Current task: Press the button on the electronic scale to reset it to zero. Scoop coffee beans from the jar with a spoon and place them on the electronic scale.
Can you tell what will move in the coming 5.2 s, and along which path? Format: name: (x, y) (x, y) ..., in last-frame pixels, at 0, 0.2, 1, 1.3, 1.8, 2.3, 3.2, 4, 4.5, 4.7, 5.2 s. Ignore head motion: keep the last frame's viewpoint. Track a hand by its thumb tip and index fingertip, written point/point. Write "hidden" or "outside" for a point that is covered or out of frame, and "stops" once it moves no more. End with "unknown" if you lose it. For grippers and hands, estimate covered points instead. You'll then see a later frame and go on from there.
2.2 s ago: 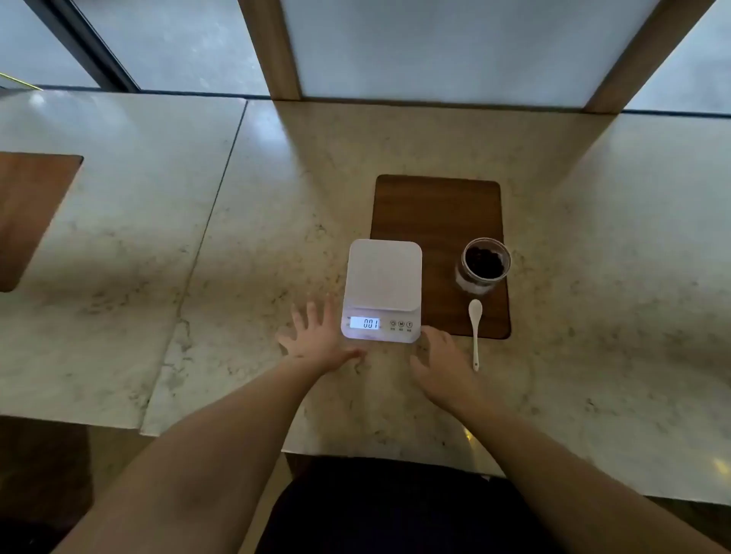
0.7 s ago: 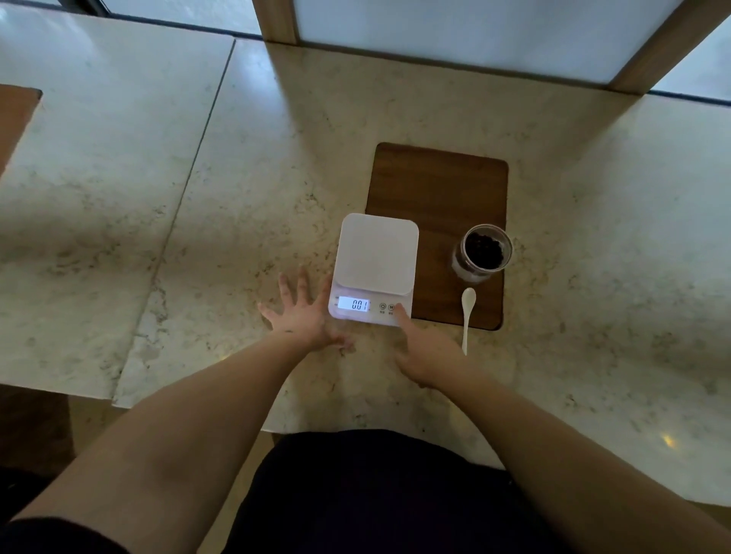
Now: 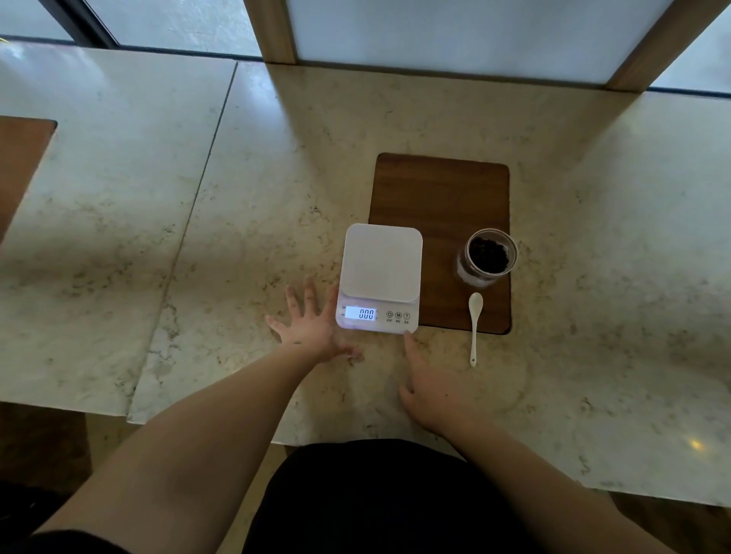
small white spoon: (475, 322) (475, 322) (475, 319) (471, 318) (511, 252) (515, 252) (504, 268) (501, 270) (502, 265) (521, 247) (503, 266)
right hand: (404, 381)/(411, 327) (403, 381)/(412, 326) (473, 335)/(479, 343) (464, 335)/(471, 345) (514, 277)/(505, 297) (535, 254)/(537, 266) (524, 276)/(518, 280) (518, 272)/(511, 286) (523, 270)/(513, 284) (549, 263)/(542, 271) (522, 272)/(513, 279)

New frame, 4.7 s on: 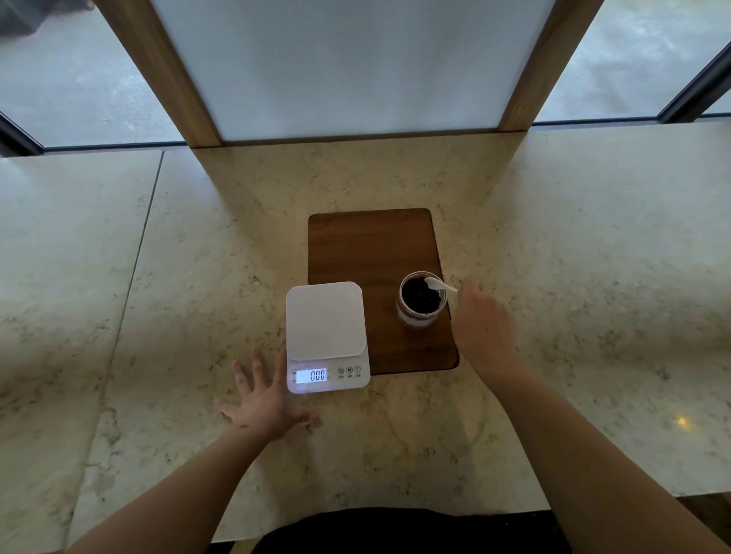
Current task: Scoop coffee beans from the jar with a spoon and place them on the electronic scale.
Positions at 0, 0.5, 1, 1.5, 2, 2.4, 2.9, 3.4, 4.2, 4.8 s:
small white spoon: (443, 287) (435, 305) (434, 306) (432, 308) (432, 307) (431, 307) (431, 306) (434, 305) (384, 300) (349, 317)
spoonful of coffee beans: hidden hidden hidden hidden hidden (414, 293) (414, 292) (417, 290) (366, 289) (332, 311)
right hand: (471, 297)/(466, 306) (452, 307)/(446, 315) (453, 308)/(448, 318) (452, 311)/(441, 321) (452, 317)/(438, 323) (453, 316)/(441, 324) (453, 317)/(443, 324) (457, 316)/(445, 325) (408, 308)/(395, 318) (369, 320)/(365, 332)

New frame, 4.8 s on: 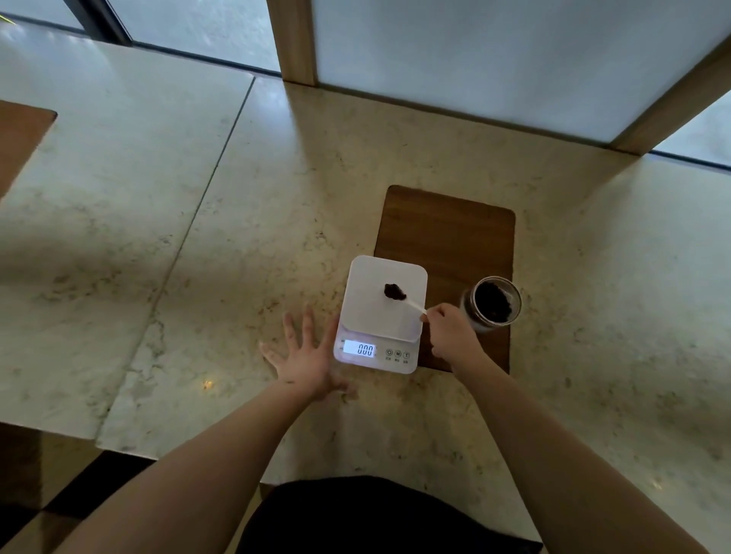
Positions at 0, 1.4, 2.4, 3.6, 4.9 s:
small white spoon: (410, 303) (526, 308) (507, 319) stops
right hand: (431, 311)/(423, 322) (550, 314)/(549, 328) (528, 324)/(523, 331) (521, 327)/(525, 336) (521, 332)/(522, 339)

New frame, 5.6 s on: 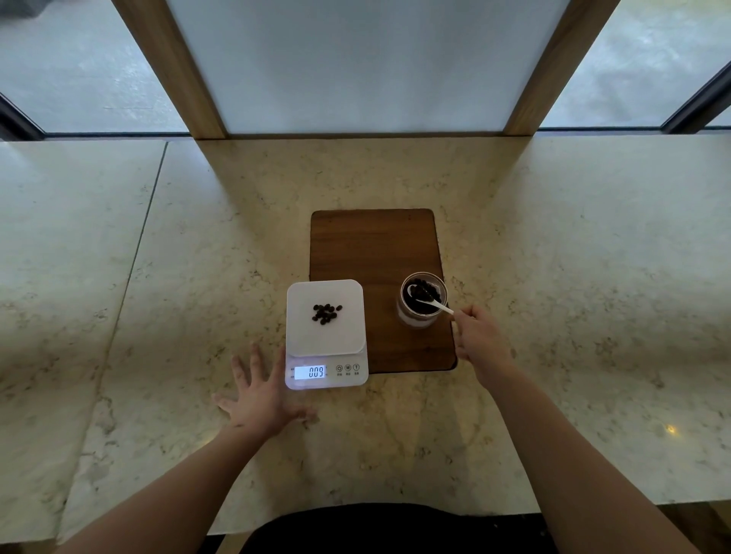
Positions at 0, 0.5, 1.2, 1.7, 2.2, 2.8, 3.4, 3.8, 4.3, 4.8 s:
small white spoon: (436, 304) (437, 301) (376, 302) (362, 309) (360, 311) (356, 312) (366, 308) (382, 369) (421, 361) (427, 360)
spoonful of coffee beans: (419, 292) (418, 288) (359, 293) (346, 302) (343, 304) (339, 310) stops
right hand: (459, 315)/(459, 323) (459, 312)/(455, 315) (398, 308)/(391, 317) (380, 313)/(373, 322) (376, 313)/(373, 323) (368, 326)/(371, 332) (387, 322)/(381, 331) (395, 395)/(385, 395) (422, 386)/(421, 389) (427, 381)/(428, 387)

